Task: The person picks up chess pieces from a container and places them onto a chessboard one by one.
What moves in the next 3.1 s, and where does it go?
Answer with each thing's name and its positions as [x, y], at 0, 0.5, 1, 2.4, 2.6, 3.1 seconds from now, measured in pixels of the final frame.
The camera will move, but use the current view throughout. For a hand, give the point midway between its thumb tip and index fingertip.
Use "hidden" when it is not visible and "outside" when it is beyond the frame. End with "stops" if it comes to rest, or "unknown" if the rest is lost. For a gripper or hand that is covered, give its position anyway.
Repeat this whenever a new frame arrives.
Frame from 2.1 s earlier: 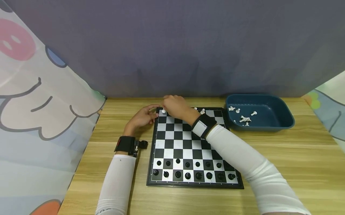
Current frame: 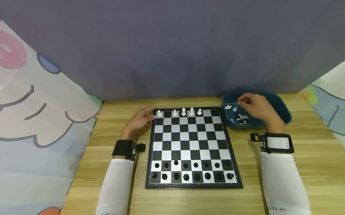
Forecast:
white chess pawn: [234, 109] [234, 109] [234, 109] [222, 103] [212, 106] [194, 116]
right hand: [240, 102] [240, 107] [239, 108] [227, 101] [216, 105] [195, 116]

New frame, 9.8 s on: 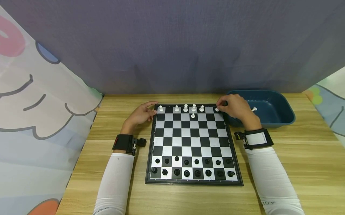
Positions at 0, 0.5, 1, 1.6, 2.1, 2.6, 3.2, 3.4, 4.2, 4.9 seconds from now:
white chess pawn: [254, 109] [254, 109] [254, 109] [253, 110] [252, 110] [251, 110] [252, 109] [251, 108] [253, 97] [240, 98]
right hand: [219, 107] [221, 104] [246, 96] [256, 107] [255, 111] [255, 112] [255, 111] [255, 111] [256, 97] [244, 96]

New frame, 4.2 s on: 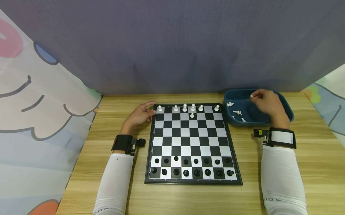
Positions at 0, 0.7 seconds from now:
white chess pawn: [252, 96] [239, 97]
right hand: [254, 97] [243, 95]

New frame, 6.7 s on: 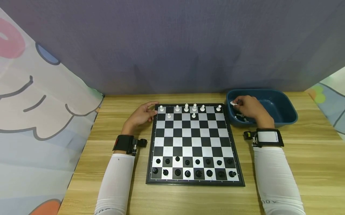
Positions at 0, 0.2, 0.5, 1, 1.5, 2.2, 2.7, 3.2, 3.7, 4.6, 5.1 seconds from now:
white chess knight: [233, 104] [234, 103] [235, 101] [236, 97] [225, 99] [212, 107] stops
right hand: [237, 105] [237, 105] [237, 104] [237, 100] [227, 99] [214, 107] [213, 107] [212, 107] [216, 103] [241, 114] [247, 114]

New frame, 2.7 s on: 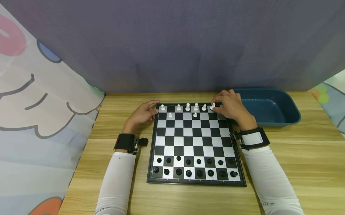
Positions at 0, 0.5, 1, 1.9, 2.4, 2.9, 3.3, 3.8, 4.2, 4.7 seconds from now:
small white chess piece: hidden hidden hidden hidden [244, 115] [237, 113] [235, 111] [234, 109] [235, 106] [235, 102]
right hand: [214, 106] [214, 107] [218, 103] [243, 113] [249, 114] [240, 113] [237, 112] [235, 110] [234, 107] [237, 102]

